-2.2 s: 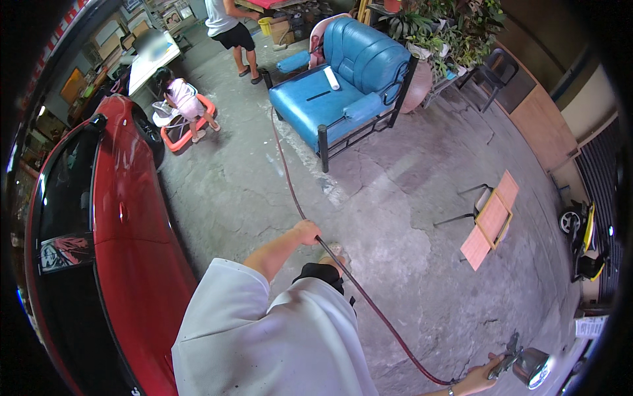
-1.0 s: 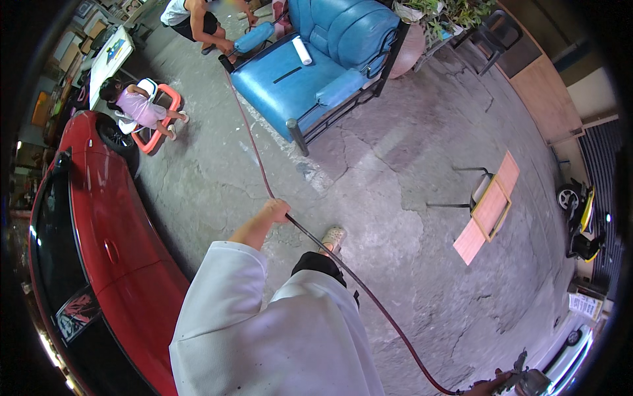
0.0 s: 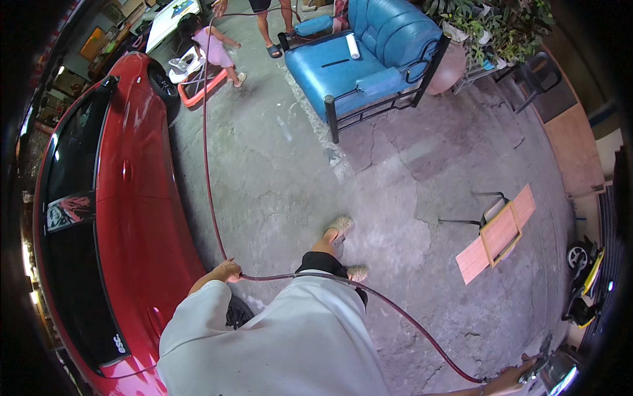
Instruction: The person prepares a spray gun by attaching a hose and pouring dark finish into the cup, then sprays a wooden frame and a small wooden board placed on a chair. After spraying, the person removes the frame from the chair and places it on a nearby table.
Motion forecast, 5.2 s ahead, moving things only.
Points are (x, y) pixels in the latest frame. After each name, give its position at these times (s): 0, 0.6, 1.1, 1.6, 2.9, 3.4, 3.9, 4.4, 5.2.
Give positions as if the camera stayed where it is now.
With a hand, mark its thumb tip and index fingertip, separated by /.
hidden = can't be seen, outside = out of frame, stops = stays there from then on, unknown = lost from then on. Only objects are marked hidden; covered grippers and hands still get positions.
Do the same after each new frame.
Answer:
metal spray gun with cup: (549, 368) (543, 371) (520, 374) (489, 384) (499, 372) (485, 303) (506, 322) (499, 315) (509, 319)
dark red air hose: (331, 277) (386, 268) (402, 295) (410, 289) (422, 300) (430, 235) (448, 256) (444, 248) (444, 243)
left hand: (245, 279)/(237, 278) (305, 281)/(304, 278) (363, 227)/(357, 226) (408, 191)/(394, 197) (430, 222)/(419, 221) (460, 162)/(451, 160) (464, 185)/(457, 184) (463, 176)/(455, 174) (458, 162)/(450, 159)
right hand: (534, 358)/(530, 361) (533, 362)/(527, 358) (508, 364)/(501, 362) (483, 372)/(477, 370) (492, 359)/(488, 358) (477, 291)/(477, 294) (499, 310)/(494, 311) (490, 303)/(487, 304) (502, 304)/(498, 305)

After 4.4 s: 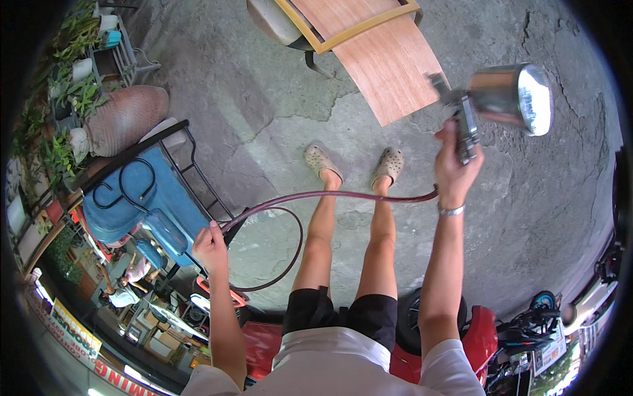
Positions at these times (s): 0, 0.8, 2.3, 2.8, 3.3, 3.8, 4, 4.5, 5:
metal spray gun with cup: (483, 101) (504, 102) (474, 52) (400, 54) (546, 38) (361, 150) (376, 174) (523, 167) (523, 172)
dark red air hose: (326, 193) (318, 195) (306, 179) (277, 197) (333, 134) (263, 204) (279, 202) (339, 192) (369, 126)
left hand: (213, 222)/(215, 237) (202, 226)/(203, 240) (181, 178)/(179, 195) (166, 181)/(163, 198) (195, 167)/(191, 185) (177, 184)/(173, 200) (208, 193)/(205, 200) (248, 192)/(248, 197) (310, 166)/(308, 157)
right hand: (444, 126)/(445, 128) (455, 113)/(456, 119) (434, 89)/(437, 100) (365, 106)/(372, 115) (506, 43)/(503, 60) (322, 203)/(331, 186) (343, 211)/(344, 197) (470, 162)/(474, 159) (477, 171)/(471, 169)

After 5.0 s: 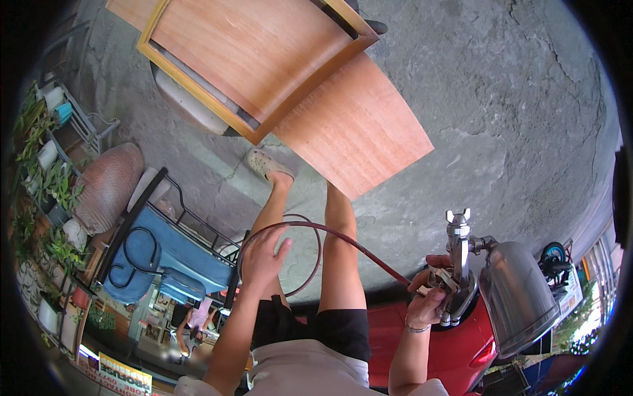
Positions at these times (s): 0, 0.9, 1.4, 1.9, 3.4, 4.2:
metal spray gun with cup: (494, 277) (442, 363) outside hidden (158, 67) outside
dark red air hose: (331, 232) (236, 269) (208, 274) (297, 245) (194, 231) (183, 198)
left hand: (289, 242)/(284, 228) (342, 358)/(342, 340) (259, 308)/(287, 296) (207, 247)/(218, 258) (126, 255)/(129, 270) (117, 238)/(123, 252)
right hand: (437, 296)/(445, 253) (358, 379)/(396, 322) (212, 380)/(244, 327) outside (157, 158)/(166, 141) (172, 64)/(192, 59)

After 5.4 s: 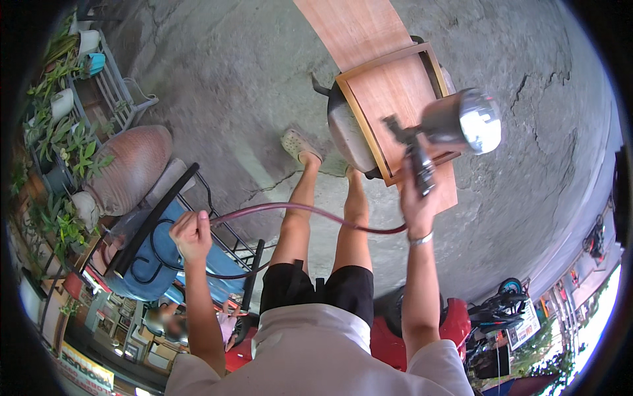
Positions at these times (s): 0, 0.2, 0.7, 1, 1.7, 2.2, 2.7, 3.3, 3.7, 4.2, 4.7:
metal spray gun with cup: (438, 129) (385, 149) (533, 98) (455, 106) (354, 263) (347, 302) (288, 175) (344, 230) (345, 262) (296, 169) (300, 153)
dark red air hose: (307, 208) (283, 223) (349, 166) (307, 188) (257, 121) (270, 198) (196, 71) (238, 118) (270, 138) (204, 82) (195, 85)
left hand: (205, 209)/(203, 224) (186, 208)/(183, 223) (228, 194)/(221, 211) (191, 171)/(184, 189) outside/(142, 19) (186, 130)/(156, 128) outside/(106, 13) (151, 38)/(123, 47) (171, 65)/(140, 70) (129, 11)/(102, 28) (128, 13)/(102, 30)
right hand: (405, 162)/(407, 160) (355, 194)/(362, 183) (499, 101)/(492, 110) (419, 141)/(424, 136) (328, 242)/(316, 230) (341, 279)/(332, 270) (256, 148)/(258, 150) (323, 205)/(317, 198) (342, 236)/(333, 225) (270, 149)/(273, 153) (265, 141)/(270, 143)

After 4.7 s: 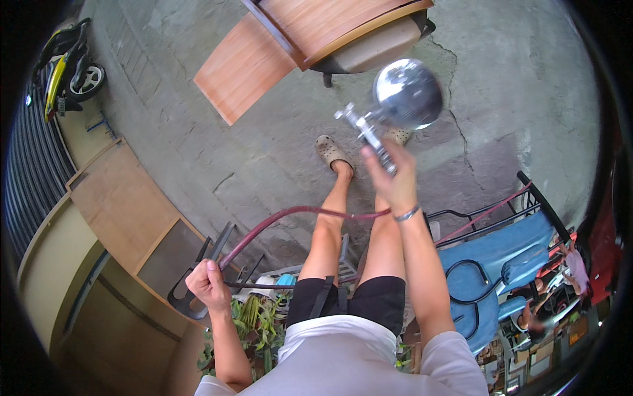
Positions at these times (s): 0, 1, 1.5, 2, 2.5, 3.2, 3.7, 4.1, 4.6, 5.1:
metal spray gun with cup: (389, 109) (367, 139) (472, 50) (534, 35) (350, 86) (539, 31) (318, 80) outside hidden outside
dark red air hose: (299, 209) (272, 213) (305, 183) (342, 140) (265, 199) (319, 139) (241, 191) (236, 115) (286, 45) (222, 132)
left hand: (209, 258)/(216, 279) (192, 257)/(203, 275) (200, 248)/(204, 268) (212, 223)/(211, 249) (174, 238)/(183, 260) (205, 226)/(204, 245) (157, 226)/(167, 247) (143, 196)/(157, 221) (162, 155)/(168, 186) (136, 204)/(151, 226)
right hand: (367, 149)/(374, 142) (337, 176)/(348, 166) (439, 82)/(435, 96) (504, 47)/(498, 66) (324, 139)/(339, 137) (503, 37)/(496, 60) (291, 132)/(306, 131) (308, 7)/(322, 10) outside (272, 33)/(288, 37)

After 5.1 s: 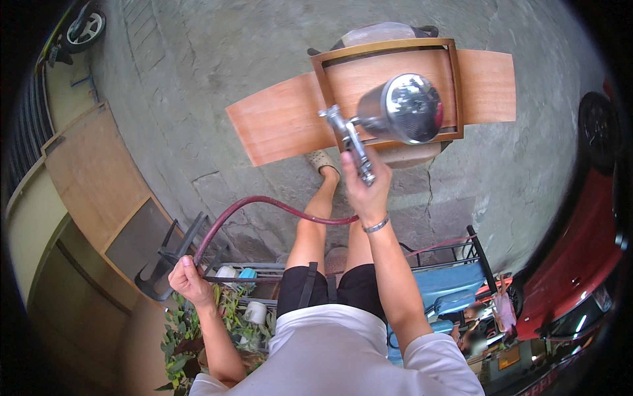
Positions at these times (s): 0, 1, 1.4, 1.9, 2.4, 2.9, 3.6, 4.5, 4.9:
metal spray gun with cup: (378, 117) (497, 93) (353, 97) (527, 76) (490, 83) (458, 229) hidden hidden hidden
dark red air hose: (267, 200) (321, 181) (267, 204) (353, 178) (325, 183) (319, 246) (536, 208) (587, 87) (530, 0)
left hand: (183, 256)/(196, 272) (218, 249)/(221, 266) (181, 257)/(195, 270) (251, 253)/(249, 267) (229, 252)/(229, 269) (241, 259)/(234, 267) (484, 215)/(471, 218) (549, 151)/(549, 155) (556, 90)/(566, 103)
right hand: (346, 152)/(352, 151) (464, 108)/(454, 119) (326, 146)/(336, 147) (498, 85)/(491, 97) (456, 102)/(449, 108) (404, 265)/(416, 245) unknown

